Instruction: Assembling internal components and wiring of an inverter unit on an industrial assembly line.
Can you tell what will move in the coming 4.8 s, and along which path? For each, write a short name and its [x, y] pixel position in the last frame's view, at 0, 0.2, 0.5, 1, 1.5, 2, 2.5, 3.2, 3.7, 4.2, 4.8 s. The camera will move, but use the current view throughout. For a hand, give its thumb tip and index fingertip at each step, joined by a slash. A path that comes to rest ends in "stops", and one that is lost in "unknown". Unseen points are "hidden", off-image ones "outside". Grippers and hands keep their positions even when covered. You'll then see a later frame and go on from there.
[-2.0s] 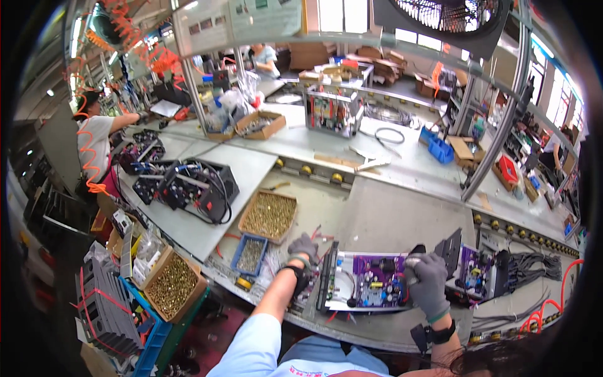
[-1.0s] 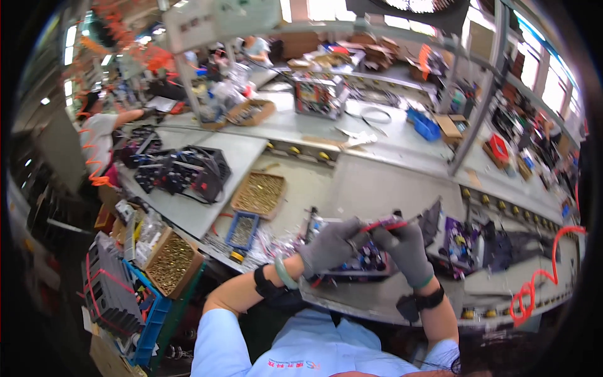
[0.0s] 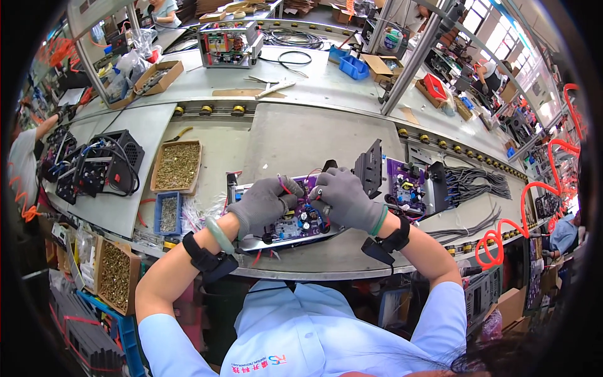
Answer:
short red wire with purple connectors: [286, 188] [285, 183] [285, 183] [295, 191] [299, 176] [306, 186] [311, 186] [318, 182] stops
left hand: [295, 200]/[298, 197] [295, 197]/[299, 195] [295, 197]/[298, 196] [298, 201]/[297, 199] [298, 198]/[296, 198] [294, 205]/[297, 199] [296, 202]/[293, 199] [313, 187]/[311, 184] [317, 191]/[313, 186] [317, 194]/[310, 189] [318, 191]/[311, 182]
right hand: [317, 203]/[316, 197] [316, 203]/[317, 198] [316, 205]/[318, 199] [317, 211]/[314, 207] [311, 200]/[313, 194] [310, 194]/[312, 186] [316, 191]/[316, 182] [333, 182]/[337, 162] [336, 183]/[336, 170] [338, 186]/[337, 171] [334, 189]/[337, 170]

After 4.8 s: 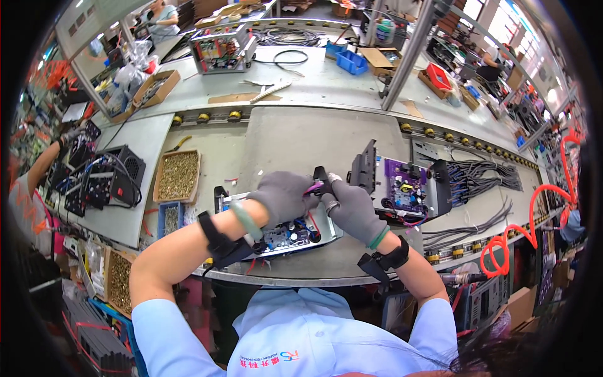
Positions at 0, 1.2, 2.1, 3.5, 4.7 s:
open inverter chassis with purple circuit board: [280, 221] [273, 224] [195, 210] stops
open inverter chassis with purple circuit board: [402, 187] [402, 187] [402, 187] [330, 188] [326, 187]
left hand: [311, 198]/[303, 189] [293, 198]/[298, 195] [336, 184]/[332, 172] [284, 214]/[266, 184] [286, 215]/[268, 180]
right hand: [328, 196]/[331, 175] [324, 196]/[327, 178] [358, 199]/[355, 183] [372, 140]/[357, 147] [354, 156]/[350, 154]

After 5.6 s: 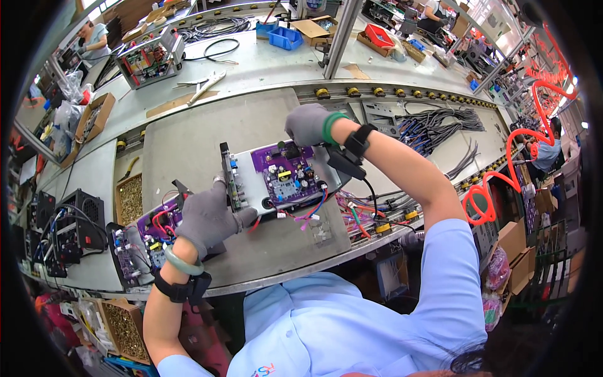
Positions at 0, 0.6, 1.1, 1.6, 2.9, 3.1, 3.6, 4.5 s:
left hand: [248, 215]/[223, 184] [302, 216]/[297, 205] [304, 155]/[310, 146] [301, 166]/[295, 167] [296, 209]/[291, 207] [284, 210]/[279, 209] [294, 200]/[286, 191] [289, 212]/[288, 188]
right hand: [302, 140]/[298, 138] [321, 202]/[319, 199] [306, 164]/[309, 162] [308, 164]/[312, 161] [299, 175]/[298, 174] [293, 174]/[295, 171] [301, 208]/[296, 200] [315, 161]/[314, 158]

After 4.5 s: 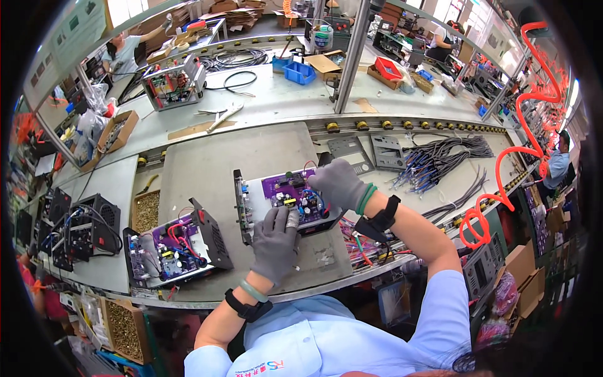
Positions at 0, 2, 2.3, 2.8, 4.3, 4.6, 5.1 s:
left hand: [296, 235]/[296, 212] [290, 257]/[293, 250] [293, 254]/[297, 247] [256, 244]/[238, 223] [268, 262]/[263, 263] [257, 199]/[249, 203] [264, 186]/[254, 189]
right hand: [323, 190]/[322, 187] [336, 201]/[324, 189] [325, 191]/[320, 185] [323, 190]/[323, 190] [275, 218]/[273, 215] [271, 215]/[273, 214] [267, 223]/[263, 219]

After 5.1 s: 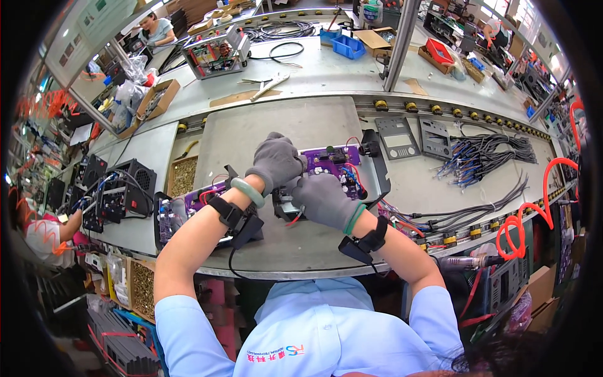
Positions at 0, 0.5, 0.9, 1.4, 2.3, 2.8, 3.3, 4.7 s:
left hand: [303, 159]/[292, 161] [300, 162]/[290, 162] [302, 164]/[291, 165] [299, 166]/[288, 168] [280, 174]/[285, 167] [282, 186]/[275, 170] [282, 182]/[273, 180] [288, 174]/[290, 167]
right hand: [302, 198]/[298, 193] [304, 200]/[300, 196] [301, 199]/[299, 197] [302, 193]/[304, 189] [286, 178]/[289, 169] [297, 164]/[291, 163] [290, 174]/[289, 170] [294, 179]/[296, 172]

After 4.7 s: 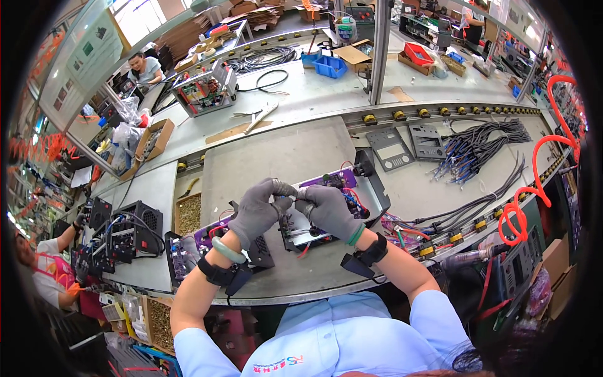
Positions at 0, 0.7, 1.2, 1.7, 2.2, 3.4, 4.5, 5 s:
open inverter chassis with purple circuit board: [331, 203] [329, 202] [329, 205] [333, 201] [404, 176] [406, 178] [336, 219] [351, 207]
thin red wire with white connector: hidden hidden hidden hidden hidden hidden [272, 191] [322, 178]
left hand: [289, 202]/[291, 195] [284, 201]/[287, 202] [287, 204]/[286, 202] [180, 233]/[184, 236] [194, 237]/[211, 237] [226, 255]/[224, 248] [300, 204]/[304, 205] [332, 185]/[330, 180]
right hand: [296, 206]/[297, 199] [304, 204]/[302, 203] [299, 208]/[299, 204] [369, 163]/[371, 160] [433, 142]/[432, 138] [433, 142]/[437, 149] [306, 229]/[306, 217] [367, 164]/[372, 160]

